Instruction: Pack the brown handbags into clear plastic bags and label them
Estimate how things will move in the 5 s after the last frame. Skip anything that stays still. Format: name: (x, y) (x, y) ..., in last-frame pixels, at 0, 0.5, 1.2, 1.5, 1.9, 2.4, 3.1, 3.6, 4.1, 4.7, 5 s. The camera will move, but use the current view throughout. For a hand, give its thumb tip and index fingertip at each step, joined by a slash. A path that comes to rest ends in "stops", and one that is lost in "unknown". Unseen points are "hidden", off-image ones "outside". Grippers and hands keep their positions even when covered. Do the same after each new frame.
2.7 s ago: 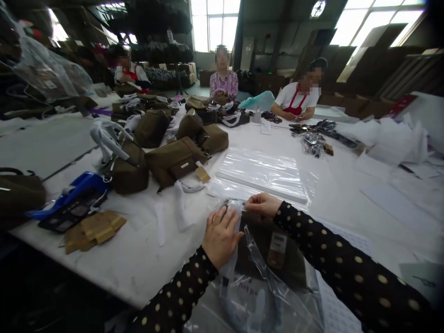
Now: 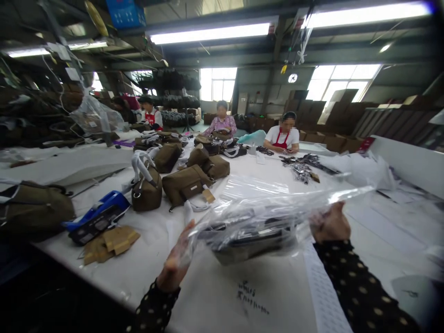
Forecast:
brown handbag with wrapped handles: (253, 240) (259, 250) (255, 245) (262, 202) (260, 242) (264, 244) (262, 246) (265, 242) (269, 242) (266, 243) (261, 243)
clear plastic bag: (257, 227) (277, 241) (272, 229) (280, 186) (265, 270) (262, 274) (265, 275) (264, 264) (269, 262) (265, 263) (263, 266)
left hand: (174, 269)/(199, 225) (213, 194)/(218, 194) (219, 160)/(220, 166) (231, 137)/(233, 144) (213, 284)/(215, 291) (207, 274)/(207, 279) (259, 278)/(260, 260) (266, 277)/(267, 256) (267, 277)/(269, 257) (263, 276)/(268, 257) (263, 275)/(261, 254)

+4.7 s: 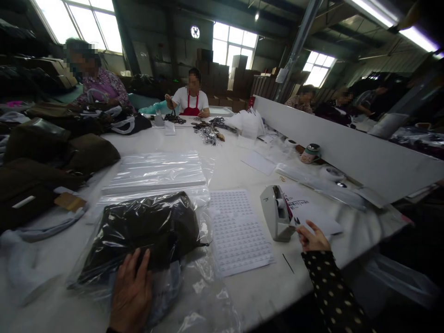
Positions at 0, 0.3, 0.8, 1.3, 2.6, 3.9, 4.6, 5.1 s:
brown handbag with wrapped handles: (144, 235) (138, 240) (133, 237) (130, 250) (128, 266) (131, 258) (131, 254) (124, 256)
clear plastic bag: (149, 257) (147, 262) (150, 263) (136, 274) (117, 289) (136, 268) (135, 269) (129, 270)
left hand: (150, 272)/(149, 250) (150, 271)/(140, 252) (142, 279)/(128, 262) (125, 331)/(127, 310) (131, 318)/(123, 292) (116, 315)/(116, 286) (128, 301)/(132, 272) (129, 302)/(132, 274)
right hand: (293, 223)/(300, 220) (295, 240)/(304, 235) (130, 277)/(128, 256) (199, 232)/(189, 237) (126, 277)/(142, 276) (118, 308)/(141, 267) (136, 262)/(134, 253) (125, 286)/(115, 270)

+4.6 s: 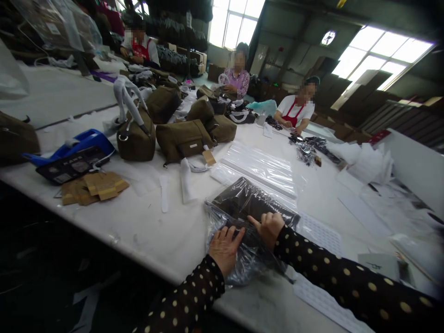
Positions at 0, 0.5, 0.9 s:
right hand: (258, 226)/(249, 217) (254, 237)/(245, 221) (257, 222)/(255, 209)

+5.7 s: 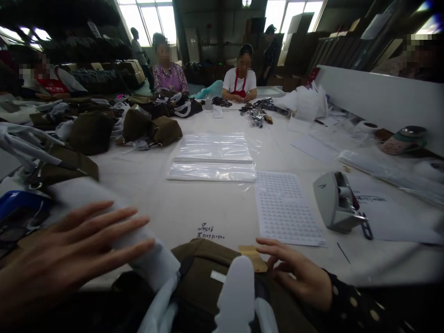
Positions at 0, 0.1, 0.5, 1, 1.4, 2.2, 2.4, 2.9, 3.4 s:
brown handbag with wrapped handles: (219, 287) (221, 283) (232, 279) (220, 274) (211, 230) (209, 223) (210, 222) (208, 217) (208, 217)
clear plastic bag: hidden hidden hidden hidden hidden hidden hidden (206, 165) (214, 171)
right hand: (276, 274)/(256, 252) (274, 273)/(252, 256) (258, 238)/(254, 230) (248, 226)/(241, 236) (227, 212)/(232, 192) (213, 225)/(212, 204) (209, 224)/(213, 202) (235, 182)/(233, 170) (225, 174)/(226, 175)

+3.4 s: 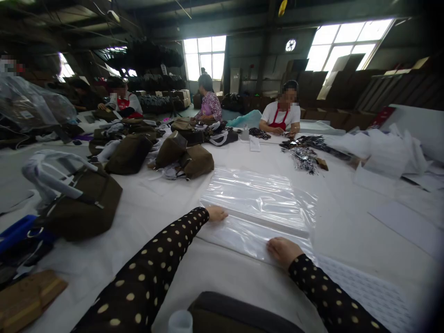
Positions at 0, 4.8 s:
brown handbag with wrapped handles: (239, 316) outside

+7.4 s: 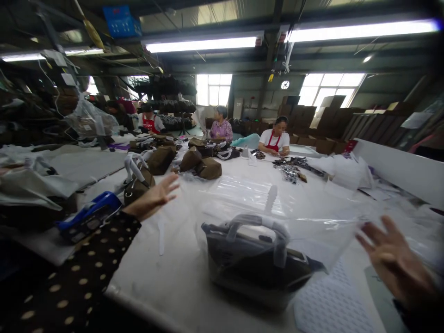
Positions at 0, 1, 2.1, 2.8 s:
brown handbag with wrapped handles: (258, 264) (247, 242) (250, 249) (245, 244)
clear plastic bag: (264, 242) (246, 261) (249, 283) (241, 274)
left hand: (172, 195)/(178, 172) (200, 257)/(200, 266) outside outside/(253, 310)
right hand: (383, 245)/(378, 213) (298, 289)/(297, 303) outside/(243, 324) (258, 309)/(255, 286)

